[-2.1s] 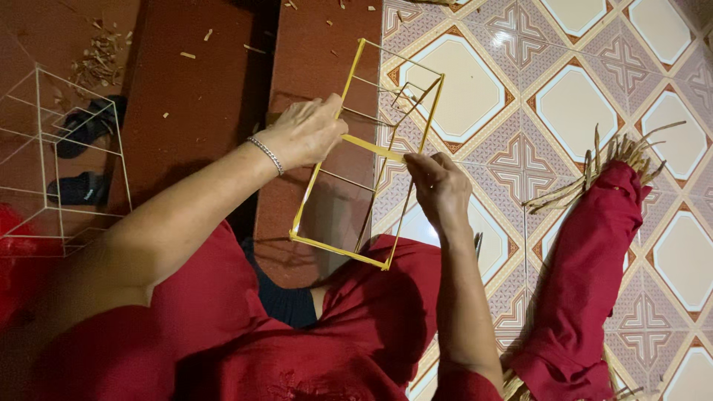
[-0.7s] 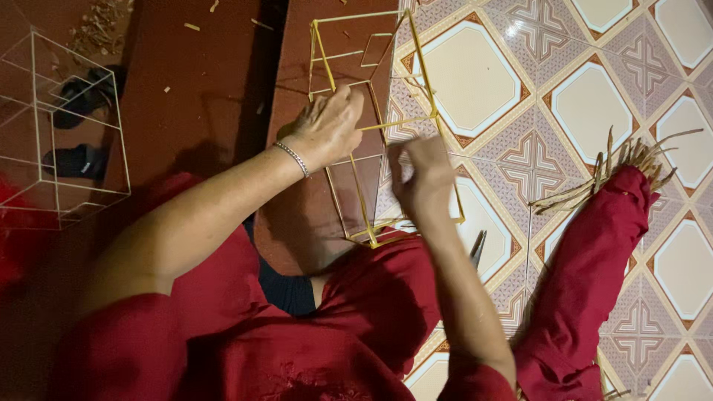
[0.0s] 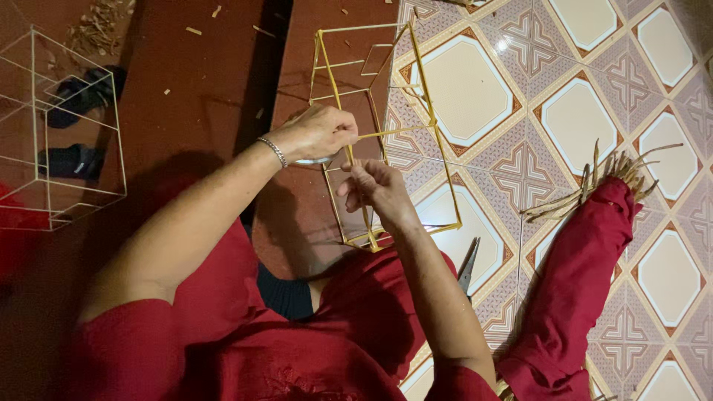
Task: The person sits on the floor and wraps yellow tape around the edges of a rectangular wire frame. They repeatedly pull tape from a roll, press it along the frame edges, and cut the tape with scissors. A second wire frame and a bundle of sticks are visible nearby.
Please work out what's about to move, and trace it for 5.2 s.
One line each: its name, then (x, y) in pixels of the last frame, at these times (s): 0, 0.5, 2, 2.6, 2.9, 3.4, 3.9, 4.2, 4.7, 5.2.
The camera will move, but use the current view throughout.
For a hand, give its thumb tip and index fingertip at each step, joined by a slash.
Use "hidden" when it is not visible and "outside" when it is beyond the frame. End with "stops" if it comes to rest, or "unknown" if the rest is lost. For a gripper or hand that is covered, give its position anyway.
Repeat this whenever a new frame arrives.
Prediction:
yellow-taped rectangular wire frame: (381, 136) (382, 133) (378, 130) (383, 130) (366, 127) (351, 143) (349, 154) (354, 155) (357, 151) (358, 151)
roll of yellow tape: (310, 150) (315, 142) (322, 143) (321, 161) (346, 119) (377, 155) (344, 146) (304, 129) hidden hidden
left hand: (355, 137)/(351, 136) (340, 104)/(335, 100) (326, 121)/(325, 144) (330, 146)/(321, 153) (332, 90)/(331, 130) (370, 147)/(375, 148) (358, 139)/(348, 145) (318, 121)/(307, 124) (300, 131)/(278, 126) (297, 125)/(308, 131)
right hand: (357, 167)/(347, 172) (354, 163)/(354, 170) (356, 131)/(356, 121) (357, 124)/(368, 131) (421, 96)/(414, 105) (421, 156)/(411, 160) (409, 169)/(417, 160) (412, 170)/(421, 161) (415, 167)/(423, 161) (413, 166)/(430, 160)

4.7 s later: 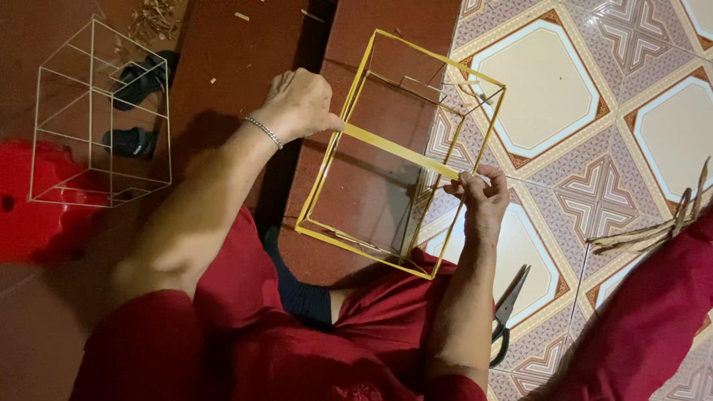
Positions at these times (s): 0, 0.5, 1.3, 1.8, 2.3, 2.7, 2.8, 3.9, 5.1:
yellow-taped rectangular wire frame: (401, 154) (401, 154) (401, 154) (406, 145) (408, 143) (414, 145) (417, 147) (427, 148) (427, 146)
roll of yellow tape: hidden hidden (293, 120) (294, 124) (296, 128) (297, 131) (301, 132) (341, 142) (346, 150)
left hand: (339, 129)/(317, 123) (337, 122)/(349, 129) (342, 130)/(338, 132) (340, 130)/(342, 128) (363, 139)/(355, 130) (359, 134)/(353, 135) (360, 137)/(358, 135) (375, 105)/(364, 112) (388, 124)/(371, 128)
right hand: (467, 176)/(478, 169) (464, 176)/(485, 170) (452, 181)/(461, 177) (459, 159)/(469, 164) (400, 145)/(396, 140) (428, 151)/(427, 148) (443, 152)/(451, 151) (365, 146)/(372, 145) (375, 150)/(376, 145)

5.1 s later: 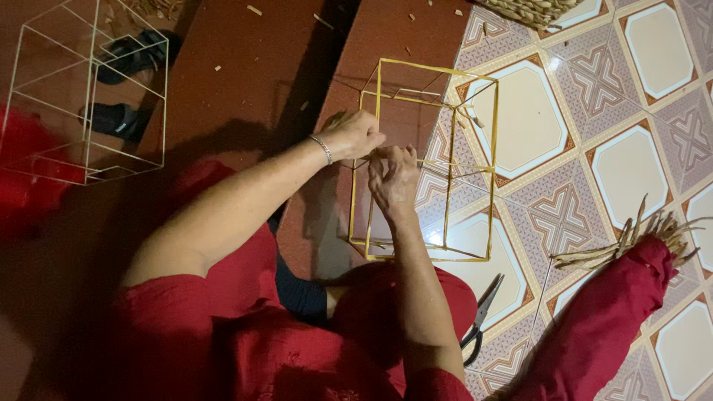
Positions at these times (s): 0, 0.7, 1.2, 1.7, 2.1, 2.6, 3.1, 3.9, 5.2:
yellow-taped rectangular wire frame: (426, 162) (426, 160) (430, 158) (403, 132) (408, 166) (406, 167) (412, 168) stops
roll of yellow tape: (352, 156) (343, 157) (342, 148) (471, 142) (467, 176) (429, 171) (384, 150) (328, 125) (338, 123)
left hand: (394, 137)/(377, 139) (367, 147)/(353, 158) (369, 140)/(338, 152) (433, 128)/(456, 121) (456, 158)/(455, 160) (431, 146)/(418, 149) (380, 145)/(352, 113) (388, 152)/(379, 141) (385, 149)/(380, 153)
right hand: (377, 159)/(379, 155) (380, 152)/(381, 151) (385, 147)/(392, 153) (469, 149)/(464, 148) (470, 187)/(461, 188) (458, 184)/(460, 177) (461, 181)/(470, 178) (454, 182)/(457, 178) (491, 113)/(484, 130)

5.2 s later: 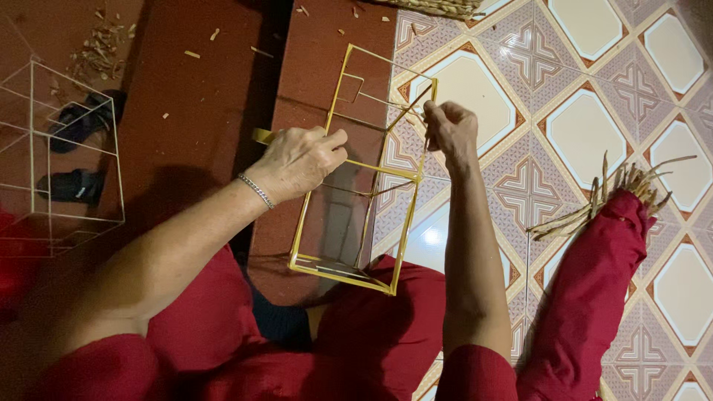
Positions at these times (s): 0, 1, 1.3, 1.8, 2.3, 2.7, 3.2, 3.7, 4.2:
yellow-taped rectangular wire frame: (365, 170) (369, 159) (366, 159) (366, 149) (368, 152) (372, 150) (363, 161) (365, 149) (358, 155)
roll of yellow tape: (267, 138) (270, 157) (313, 164) (313, 167) (313, 167) (313, 167) (313, 167) (313, 167) (299, 161)
black scissors: (465, 314) (465, 314) (465, 314) (465, 314) (465, 314) (465, 314) (467, 305) (466, 306) (487, 322)
left hand: (329, 155)/(325, 160) (341, 155)/(322, 153) (330, 157)/(323, 138) (314, 186)/(316, 185) (322, 188)/(334, 193) (334, 178)/(336, 186) (323, 180)/(331, 192) (329, 214)/(334, 225) (314, 136)/(307, 119)
right hand: (429, 102)/(427, 120) (479, 245)/(474, 247) (437, 213)/(420, 203) (420, 197)/(415, 199) (419, 237)/(416, 231) (431, 225)/(415, 236) (463, 305)/(471, 305) (448, 305)/(474, 307) (501, 303)/(488, 291)

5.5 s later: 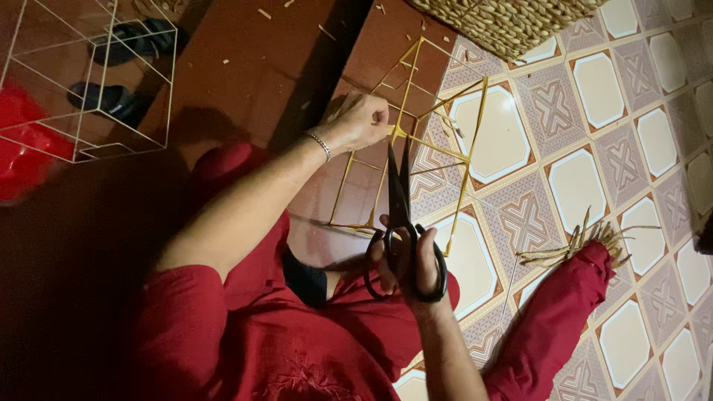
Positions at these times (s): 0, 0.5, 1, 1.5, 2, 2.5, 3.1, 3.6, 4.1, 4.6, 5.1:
yellow-taped rectangular wire frame: (412, 150) (412, 150) (412, 150) (412, 150) (412, 150) (412, 168) (389, 128) (361, 128) (398, 134) (416, 118) (411, 133)
roll of yellow tape: (343, 111) (343, 109) (343, 113) (331, 157) (329, 276) (334, 251) (294, 204) (260, 165) (276, 142) (326, 211) (374, 229)
black scissors: (402, 223) (397, 210) (394, 177) (437, 196) (483, 301) (455, 303) (483, 310) stops
left hand: (389, 129)/(378, 126) (384, 121)/(383, 124) (385, 125)/(384, 128) (362, 146)/(356, 144) (326, 285)/(323, 280) (336, 250)/(332, 249) (280, 151)/(277, 150) (247, 161)/(244, 164) (266, 134)/(261, 135) (335, 189)/(336, 188) (365, 222)/(369, 219)
right hand: (438, 231)/(382, 219) (433, 210)/(385, 214) (430, 159)/(387, 181) (482, 204)/(432, 194) (471, 301)/(477, 300) (427, 311)/(438, 313) (462, 229)/(470, 223) (470, 143)/(463, 136) (436, 226)/(429, 223) (346, 177)/(351, 161) (368, 230)/(375, 219)

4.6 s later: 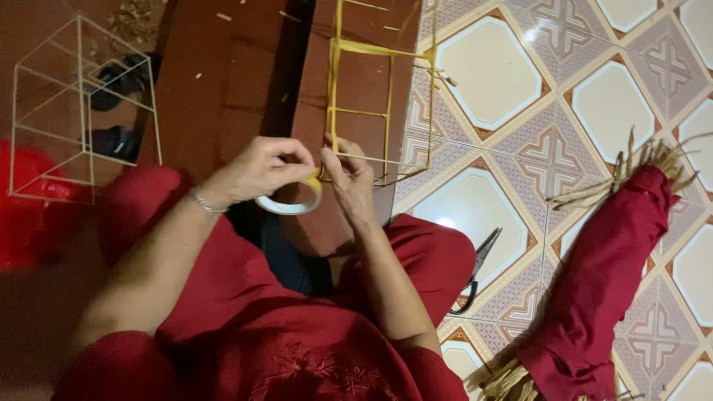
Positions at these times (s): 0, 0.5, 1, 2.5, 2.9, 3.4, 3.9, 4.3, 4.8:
yellow-taped rectangular wire frame: (380, 69) (378, 88) (378, 88) (380, 81) (378, 78) (381, 76) (380, 75) (382, 73) (382, 69)
roll of yellow tape: (289, 192) (343, 200) (357, 200) (319, 189) (291, 165) (298, 151) (284, 144) (274, 139) hidden
left hand: (312, 169)/(314, 167) (349, 195)/(354, 192) (358, 212)/(364, 183) (347, 198)/(336, 195) (326, 168)/(297, 167) (326, 154)/(319, 143) (328, 159)/(322, 157) (325, 150)/(332, 146) (338, 154)/(335, 152)
right hand: (327, 153)/(330, 136) (359, 203)/(364, 190) (390, 197)/(390, 199) (423, 174)/(440, 176) (422, 175)/(437, 180) (420, 174)/(423, 172) (411, 175)/(411, 167) (409, 168)/(416, 169) (410, 164)/(422, 171)

